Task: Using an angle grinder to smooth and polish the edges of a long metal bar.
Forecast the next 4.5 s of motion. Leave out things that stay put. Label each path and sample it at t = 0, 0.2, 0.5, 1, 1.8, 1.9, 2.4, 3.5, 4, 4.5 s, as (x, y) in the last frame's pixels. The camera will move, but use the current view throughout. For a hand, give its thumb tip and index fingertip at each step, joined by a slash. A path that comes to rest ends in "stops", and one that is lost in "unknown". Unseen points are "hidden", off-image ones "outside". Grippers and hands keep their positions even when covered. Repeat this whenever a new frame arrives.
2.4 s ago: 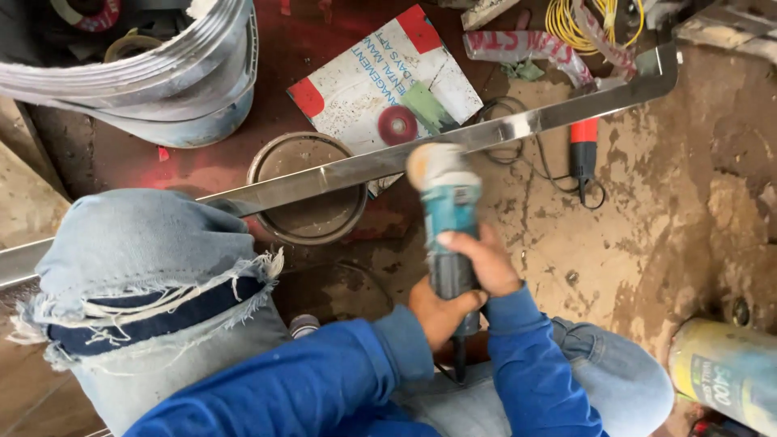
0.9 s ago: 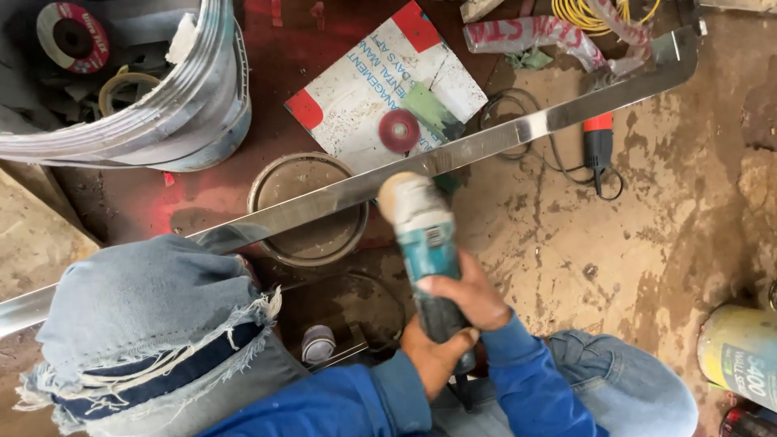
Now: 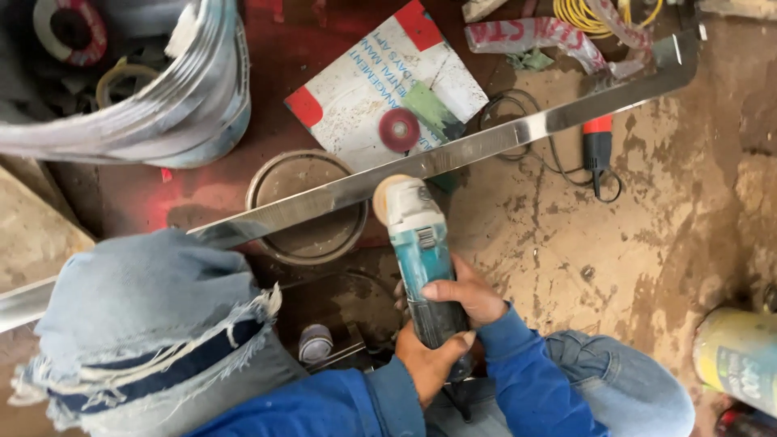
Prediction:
teal angle grinder: (425, 261) (451, 251) (406, 269) (405, 269) (424, 235) (414, 239) (446, 236) (453, 248) (445, 243) (385, 261)
left hand: (470, 331)/(453, 311) (480, 318)/(468, 301) (438, 318)/(432, 306) (437, 321)/(430, 314) (443, 286)/(438, 273) (435, 293)/(431, 288) (459, 287)/(452, 282) (467, 302)/(462, 294) (468, 296)/(454, 293) (413, 314)/(411, 304)
right hand: (423, 289)/(410, 267) (445, 270)/(428, 256) (412, 289)/(400, 263) (412, 288)/(401, 266) (416, 247)/(408, 236) (407, 256)/(399, 246) (438, 248)/(423, 240) (443, 264)/(428, 255) (424, 255)/(419, 248) (378, 280)/(365, 269)

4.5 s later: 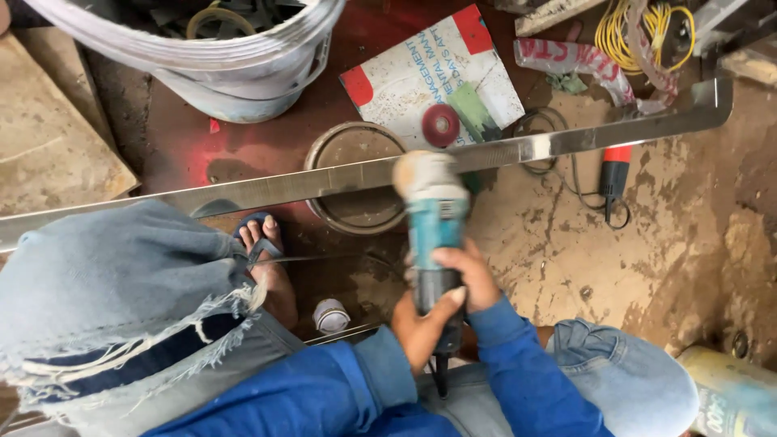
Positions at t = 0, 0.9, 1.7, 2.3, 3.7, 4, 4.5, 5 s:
teal angle grinder: (436, 240) (433, 240) (427, 238) (450, 232) (485, 238) (405, 254) (448, 236) (444, 241)
left hand: (457, 294)/(448, 287) (455, 290)/(447, 284) (457, 289)/(448, 282) (476, 283)/(462, 281) (505, 285)/(476, 288) (436, 303)/(431, 296) (463, 286)/(456, 290) (460, 291)/(452, 286)
right hand: (433, 255)/(416, 245) (426, 251)/(412, 243) (427, 252)/(412, 241) (444, 242)/(431, 233) (458, 236)/(458, 229) (406, 270)/(395, 250) (441, 246)/(430, 236) (437, 248)/(424, 243)

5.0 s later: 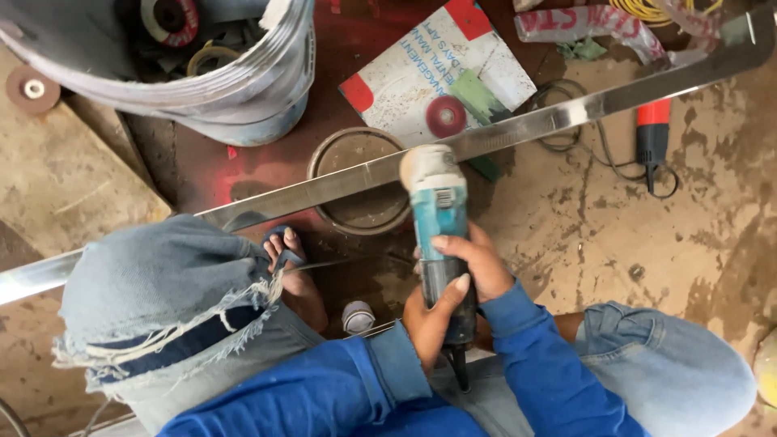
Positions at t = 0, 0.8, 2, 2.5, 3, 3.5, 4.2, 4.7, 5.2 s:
teal angle grinder: (441, 233) (431, 241) (416, 249) (438, 239) (460, 228) (462, 225) (476, 226) (454, 238) (408, 247)
left hand: (460, 281)/(458, 278) (455, 289)/(454, 282) (446, 297)/(442, 284) (457, 292)/(457, 289) (474, 275)/(467, 274) (481, 278)/(474, 275) (497, 279)/(490, 278) (485, 286)/(471, 272) (442, 288)/(436, 278)
right hand: (431, 241)/(422, 237) (426, 254)/(416, 244) (411, 266)/(403, 253) (429, 254)/(421, 245) (439, 232)/(435, 229) (456, 236)/(444, 226) (474, 239)/(463, 231) (454, 248)/(443, 229) (407, 257)/(395, 239)

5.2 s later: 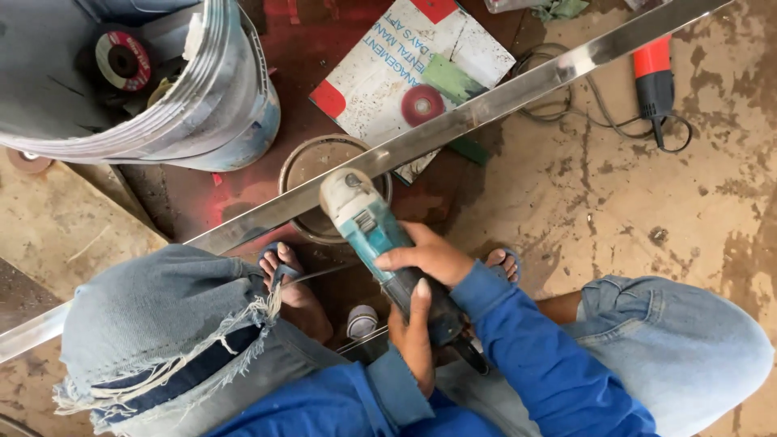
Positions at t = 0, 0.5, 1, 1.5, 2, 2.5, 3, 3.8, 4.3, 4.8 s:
teal angle grinder: (384, 248) (438, 220) (417, 230) (409, 238) (419, 224) (410, 229) (411, 242) (384, 238) (395, 233) (408, 224)
left hand: (421, 286)/(421, 274) (459, 267)/(460, 262) (443, 280)/(443, 271) (436, 287)/(438, 279) (443, 276)/(443, 266) (437, 280)/(438, 266) (435, 279)/(452, 289) (422, 277)/(422, 268) (427, 282)/(426, 269) (432, 275)/(431, 268)
right hand: (381, 259)/(371, 241) (431, 225)/(425, 222) (410, 244)/(405, 234) (402, 251)/(396, 243) (412, 240)/(405, 231) (404, 244)/(400, 237) (405, 234)/(396, 248) (382, 240)/(372, 239) (391, 248)/(384, 241) (399, 231)/(391, 234)

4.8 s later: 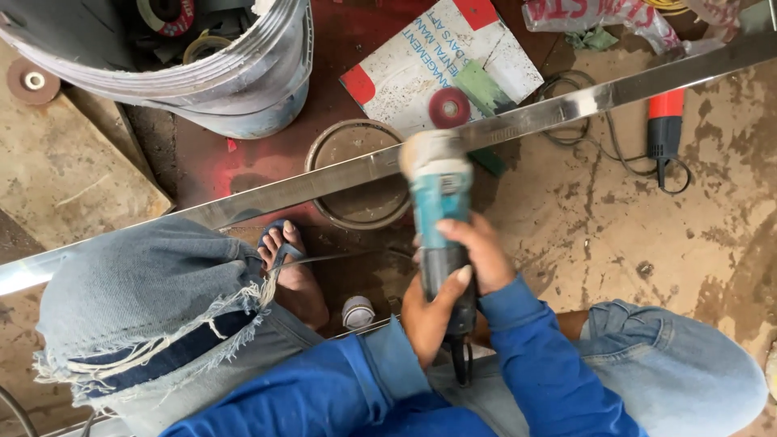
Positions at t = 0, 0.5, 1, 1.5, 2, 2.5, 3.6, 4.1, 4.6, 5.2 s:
teal angle grinder: (442, 221) (447, 234) (460, 232) (457, 230) (452, 226) (417, 227) (426, 228) (405, 242) (410, 234) (398, 246)
left hand: (461, 274)/(454, 268) (465, 288)/(456, 276) (474, 289)/(466, 280) (472, 284)/(464, 273) (468, 280)/(463, 273) (444, 278)/(442, 271) (455, 281)/(450, 273) (437, 289)/(434, 277) (440, 287)/(436, 276) (429, 294)/(427, 281)
right hand: (436, 226)/(423, 228) (441, 241)/(426, 240) (452, 241)/(438, 233) (451, 235)/(435, 234) (447, 232)/(433, 229) (415, 234)/(407, 230) (427, 236)/(418, 228) (406, 249)/(396, 232) (410, 247)/(398, 232) (398, 255)/(386, 239)

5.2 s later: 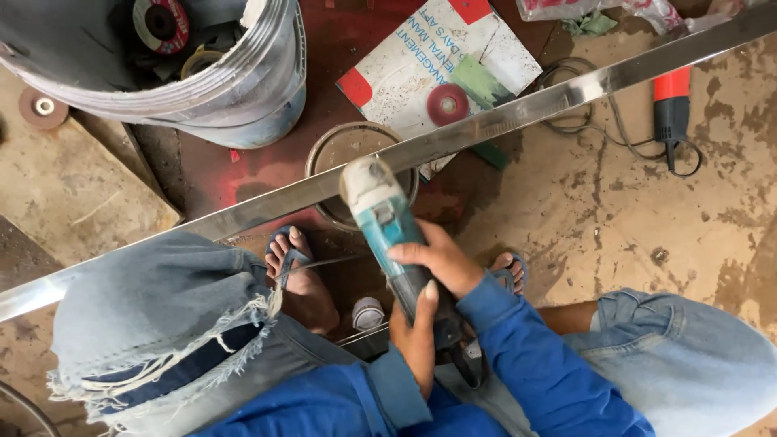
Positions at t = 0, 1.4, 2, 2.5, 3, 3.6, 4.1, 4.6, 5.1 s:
teal angle grinder: (396, 243) (442, 237) (420, 249) (429, 242) (433, 233) (417, 237) (416, 241) (411, 248) (431, 247)
left hand: (429, 288)/(427, 276) (457, 294)/(451, 279) (453, 295)/(452, 286) (458, 294)/(455, 286) (458, 285)/(453, 278) (448, 291)/(441, 279) (445, 296)/(438, 281) (445, 302)/(434, 281) (455, 305)/(439, 284)
right hand: (395, 252)/(384, 237) (434, 250)/(426, 238) (419, 249)/(407, 241) (427, 247)/(415, 242) (429, 241)/(416, 238) (417, 250)/(410, 238) (415, 255)/(408, 239) (410, 261)/(400, 239) (426, 261)/(419, 244)

